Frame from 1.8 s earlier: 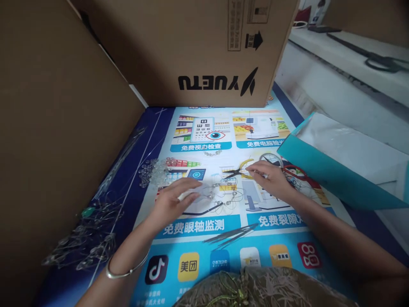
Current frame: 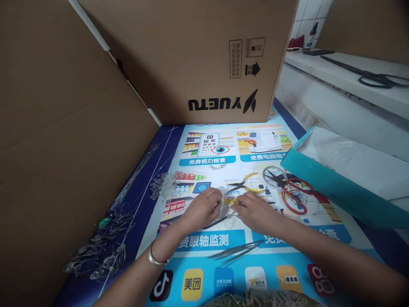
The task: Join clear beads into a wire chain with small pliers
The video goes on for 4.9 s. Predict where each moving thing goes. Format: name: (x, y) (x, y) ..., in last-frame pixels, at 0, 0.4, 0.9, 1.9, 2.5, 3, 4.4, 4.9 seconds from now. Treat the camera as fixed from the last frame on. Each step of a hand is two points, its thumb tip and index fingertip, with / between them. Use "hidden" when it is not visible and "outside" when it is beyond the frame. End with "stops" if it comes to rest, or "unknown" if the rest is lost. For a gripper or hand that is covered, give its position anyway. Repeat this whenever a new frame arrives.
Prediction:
left hand: (219, 203)/(220, 204) (212, 193)/(213, 191) (212, 201)/(225, 192) (221, 204)/(226, 199) (221, 204)/(226, 202) (221, 204)/(226, 204) (213, 201)/(217, 191) (213, 200)/(214, 198)
right hand: (240, 213)/(233, 208) (241, 215)/(232, 209) (248, 189)/(243, 180) (239, 194)/(234, 191) (238, 192)/(232, 190) (234, 192)/(230, 192) (236, 206)/(233, 194) (239, 213)/(234, 196)

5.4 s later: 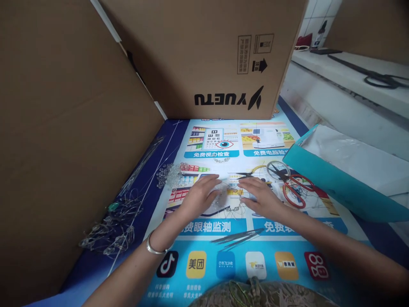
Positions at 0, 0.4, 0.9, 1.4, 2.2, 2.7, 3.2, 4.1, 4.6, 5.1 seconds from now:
clear bead and wire chain: (229, 195) (229, 203) (227, 195) (227, 183) (227, 185) (228, 187) (227, 189) (228, 188) (231, 187) (233, 185)
left hand: (218, 190)/(223, 182) (227, 205)/(231, 187) (226, 201)/(228, 180) (226, 197)/(225, 173) (213, 190)/(215, 191) (218, 209)/(225, 201) (218, 213)/(227, 204) (221, 209)/(230, 202) (220, 198)/(223, 184) (224, 191)/(228, 176)
right hand: (243, 200)/(237, 185) (231, 208)/(227, 189) (229, 206)/(228, 182) (235, 195)/(234, 171) (245, 185)/(240, 184) (246, 202)/(237, 197) (240, 209)/(234, 202) (240, 208)/(233, 202) (240, 208)/(234, 203) (243, 210)/(235, 204)

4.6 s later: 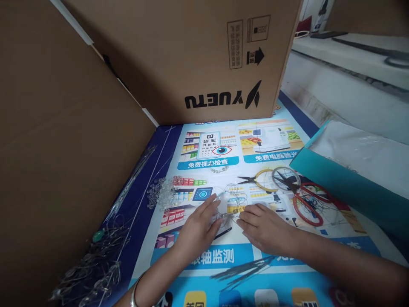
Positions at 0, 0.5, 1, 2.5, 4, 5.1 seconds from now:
clear bead and wire chain: (231, 206) (234, 202) (231, 204) (223, 201) (224, 202) (229, 204)
left hand: (219, 220)/(222, 203) (224, 210)/(228, 192) (215, 204)/(217, 194) (211, 193)/(215, 190) (214, 189)/(219, 188) (231, 227)/(229, 197)
right hand: (244, 232)/(237, 224) (248, 234)/(237, 225) (248, 231)/(239, 224) (236, 203)/(231, 192) (235, 204)/(231, 193) (238, 212)/(230, 186)

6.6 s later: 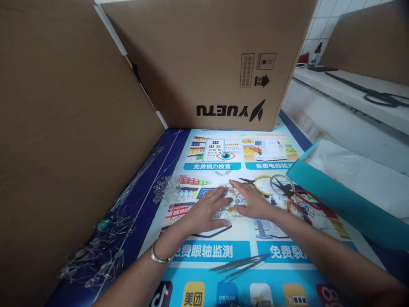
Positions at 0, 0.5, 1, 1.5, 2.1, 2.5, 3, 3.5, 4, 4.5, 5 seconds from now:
clear bead and wire chain: (232, 202) (232, 201) (231, 201) (228, 201) (229, 202) (227, 201) (224, 201) (224, 201) (223, 203) stops
left hand: (229, 227)/(232, 201) (229, 226)/(234, 198) (229, 226)/(233, 199) (210, 196)/(213, 187) (223, 202)/(222, 202) (220, 198)/(222, 199) (212, 187)/(213, 185) (209, 187)/(211, 185) (210, 193)/(212, 190) (212, 211)/(215, 189) (206, 205)/(216, 188)
right hand: (237, 208)/(231, 182) (236, 206)/(233, 180) (234, 206)/(234, 181) (248, 192)/(243, 187) (243, 199)/(238, 195) (237, 216)/(231, 206) (239, 212)/(231, 207) (240, 208)/(233, 207) (237, 211)/(235, 208) (237, 211)/(235, 208) (242, 211)/(232, 207)

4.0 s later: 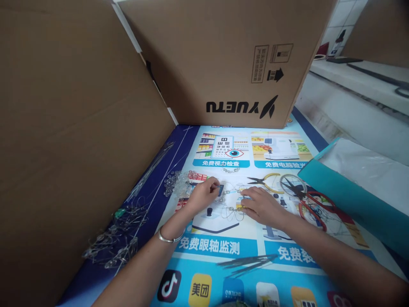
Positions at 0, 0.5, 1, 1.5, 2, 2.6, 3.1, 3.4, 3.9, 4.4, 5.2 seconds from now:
left hand: (218, 189)/(220, 187) (219, 207)/(223, 186) (214, 201)/(224, 185) (218, 205)/(211, 208) (214, 200)/(211, 208) (214, 200)/(212, 206) (214, 201)/(213, 206) (216, 202)/(212, 205) (221, 208)/(226, 196) stops
right hand: (245, 209)/(243, 206) (245, 209)/(243, 206) (250, 209)/(240, 205) (232, 195)/(226, 195) (230, 195)/(223, 193) (227, 194)/(229, 198) (226, 194)/(228, 197) (232, 193)/(228, 191) (231, 198)/(225, 187) (231, 199)/(227, 187) (232, 199)/(229, 186)

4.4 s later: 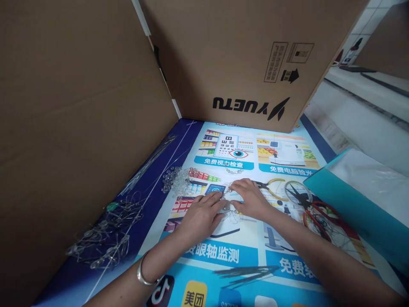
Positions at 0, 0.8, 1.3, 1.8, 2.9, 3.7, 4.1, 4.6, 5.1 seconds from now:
clear bead and wire chain: (229, 204) (230, 202) (234, 201) (233, 202) (237, 206) (234, 207) stops
left hand: (222, 214)/(229, 202) (221, 213)/(229, 201) (222, 213)/(230, 200) (222, 214)/(230, 197) (220, 223)/(227, 220) (215, 219)/(223, 217) (214, 218)/(223, 216) (214, 216)/(221, 215) (221, 221)/(229, 216)
right hand: (233, 202)/(230, 189) (234, 202)/(232, 188) (242, 198)/(236, 183) (247, 194)/(239, 179) (256, 213)/(249, 211) (252, 216)/(249, 213) (253, 215)/(250, 213) (254, 215)/(249, 212) (242, 222)/(234, 218)

